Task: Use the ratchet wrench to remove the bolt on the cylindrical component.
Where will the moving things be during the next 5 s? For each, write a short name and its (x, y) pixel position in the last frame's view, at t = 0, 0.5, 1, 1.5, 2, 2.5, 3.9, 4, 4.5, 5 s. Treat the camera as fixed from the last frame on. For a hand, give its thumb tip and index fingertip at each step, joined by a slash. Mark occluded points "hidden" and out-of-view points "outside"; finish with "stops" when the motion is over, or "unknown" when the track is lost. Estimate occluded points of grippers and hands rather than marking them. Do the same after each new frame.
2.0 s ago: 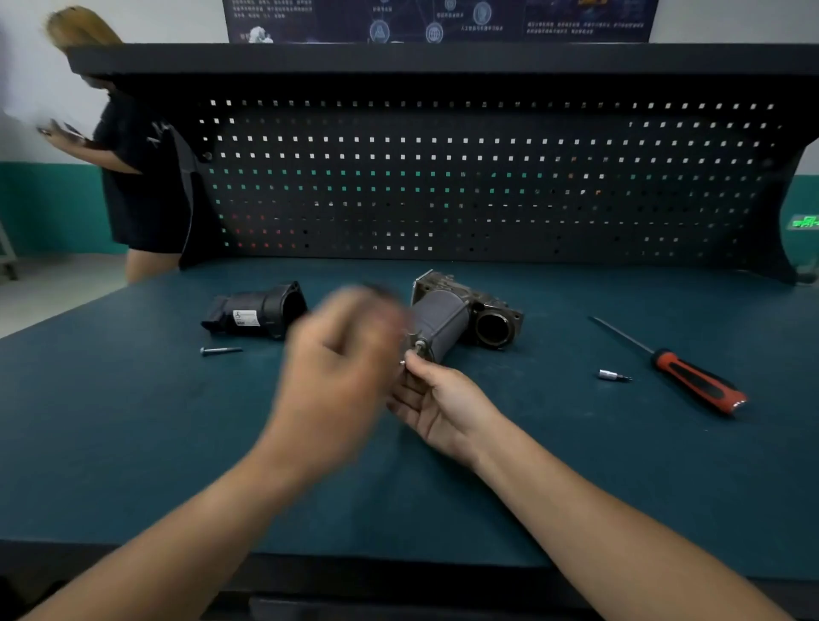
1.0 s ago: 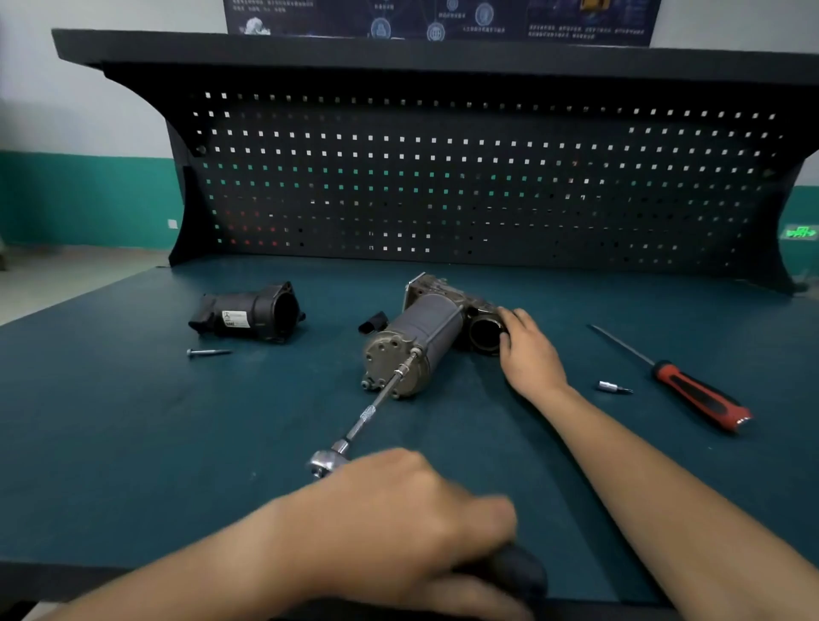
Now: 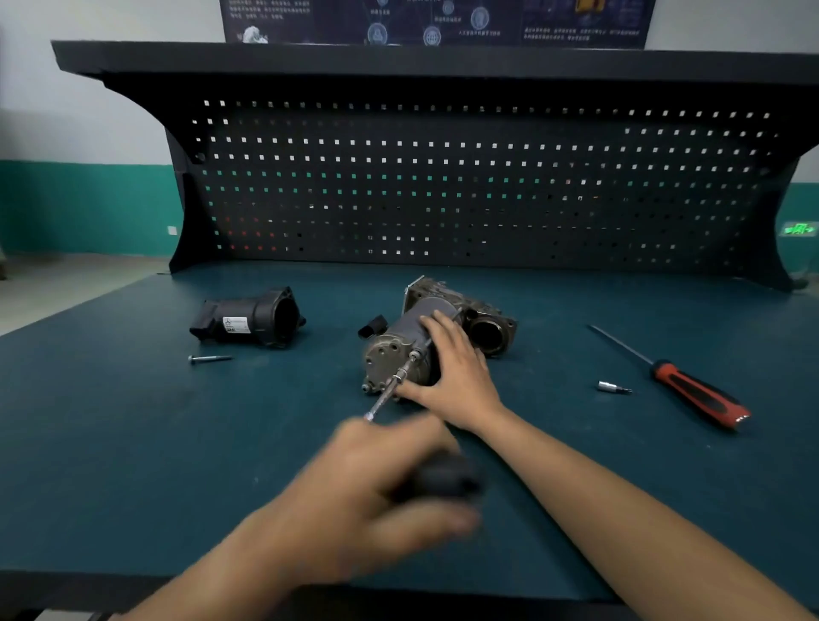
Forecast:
ratchet wrench with extension bar: (374, 415) (320, 463) (278, 426) (361, 421) (407, 387) (278, 416) (294, 448) (288, 454) (398, 411) (294, 455)
left hand: (501, 492)/(462, 481) (298, 348)/(299, 389) (157, 290)/(208, 328) (377, 353)/(385, 381) (442, 408)/(427, 440) (182, 297)/(198, 336) (165, 316)/(209, 365) (178, 371)/(196, 402) (444, 429)/(423, 431) (184, 297)/(239, 345)
right hand: (389, 380)/(420, 310) (387, 383)/(418, 311) (386, 382)/(416, 313) (390, 390)/(415, 308) (390, 392)/(415, 308) (394, 402)/(402, 309) stops

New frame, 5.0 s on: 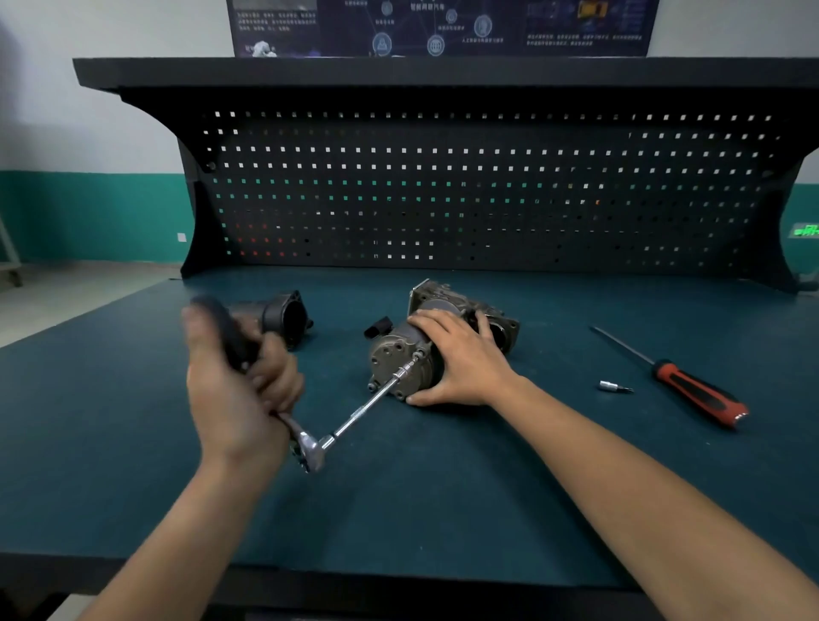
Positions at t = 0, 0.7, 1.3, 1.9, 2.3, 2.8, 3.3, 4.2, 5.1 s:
ratchet wrench with extension bar: (305, 446) (311, 407) (324, 435) (335, 448) (285, 418) (368, 437) (393, 391) (368, 402) (335, 445)
left hand: (204, 297)/(254, 342) (175, 283)/(225, 310) (218, 269)/(270, 315) outside/(443, 523) (194, 316)/(222, 345) (481, 519)/(462, 487) (400, 368)/(404, 408) (514, 481)/(470, 476) (508, 552)/(477, 515)

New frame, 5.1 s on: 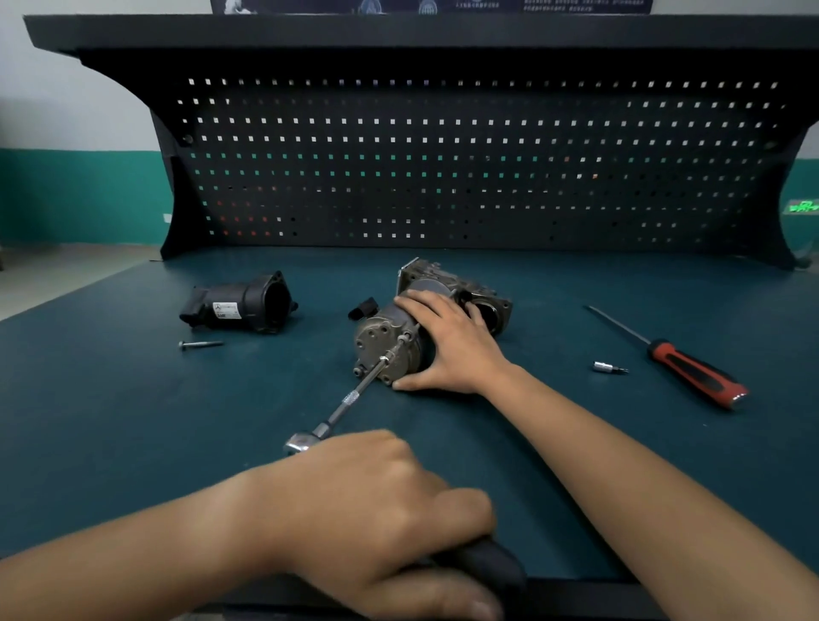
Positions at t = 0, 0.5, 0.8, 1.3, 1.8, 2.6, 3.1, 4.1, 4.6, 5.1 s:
ratchet wrench with extension bar: (307, 440) (300, 441) (296, 441) (291, 442) (259, 484) (259, 484) (259, 484) hidden hidden (363, 434)
right hand: (392, 383)/(394, 292) (391, 382)/(393, 291) (390, 383)/(395, 288) (389, 376)/(396, 290) (383, 367)/(398, 289) (383, 363)/(435, 277) (381, 365)/(435, 278) (387, 348)/(396, 286) (389, 350)/(393, 287) (389, 348)/(391, 298)

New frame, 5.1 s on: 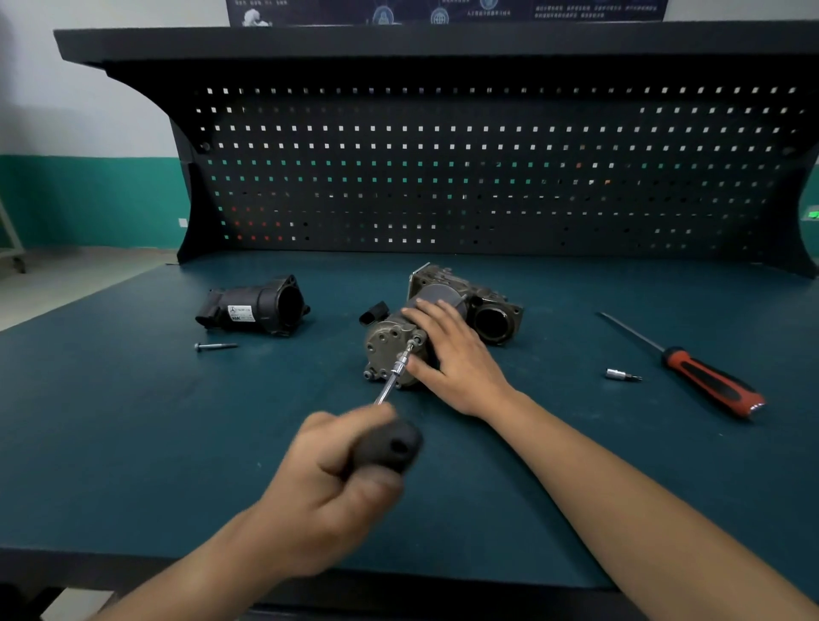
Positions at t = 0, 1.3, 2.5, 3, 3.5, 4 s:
ratchet wrench with extension bar: (377, 435) (411, 477) (313, 428) (442, 419) (335, 438) (327, 426)
left hand: (406, 441)/(390, 467) (499, 525)/(453, 513) (213, 259)/(284, 330) (517, 459)/(488, 461) (499, 548)/(483, 500) (366, 294)/(370, 322)
right hand: (400, 352)/(403, 303) (394, 377)/(400, 304) (406, 348)/(384, 361) (388, 351)/(384, 363) (385, 352)/(380, 364) (387, 348)/(379, 355)

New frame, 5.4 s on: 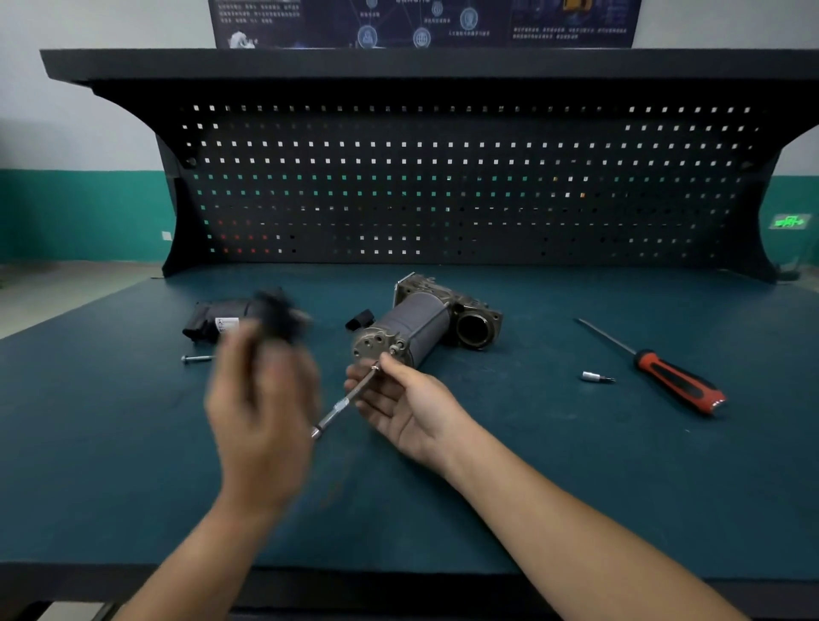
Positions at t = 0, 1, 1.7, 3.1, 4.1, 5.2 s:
ratchet wrench with extension bar: (307, 416) (278, 414) (266, 420) (293, 418) (311, 381) (327, 425)
left hand: (275, 330)/(298, 315) (189, 270)/(230, 279) (168, 302)/(211, 316) (256, 255)/(291, 282) (317, 319)/(359, 325) (435, 519)/(438, 468)

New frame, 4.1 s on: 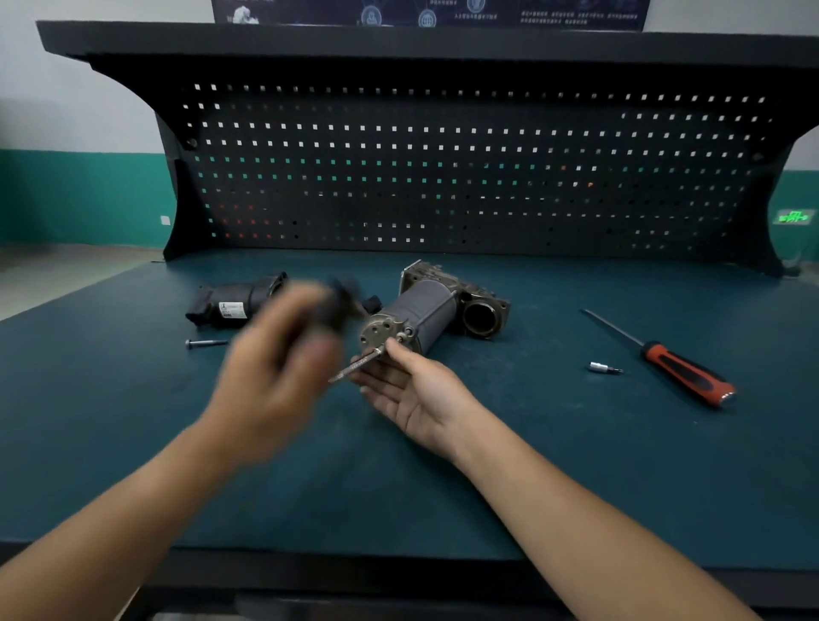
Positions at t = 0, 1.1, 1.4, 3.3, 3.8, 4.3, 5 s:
ratchet wrench with extension bar: (326, 365) (339, 411) (288, 395) hidden (320, 422) (301, 436) (301, 436)
long steel bolt: (403, 337) (403, 337) (403, 337) (353, 368) (411, 321) (347, 303) (219, 351)
left hand: (335, 301)/(379, 307) (451, 506)/(452, 455) (200, 231)/(248, 257) unknown
right hand: (377, 342)/(364, 353) (375, 344)/(366, 358) (380, 345)/(361, 349) (299, 397)/(296, 404) (383, 385)/(385, 406) (352, 377)/(358, 405) (407, 309)/(405, 302)

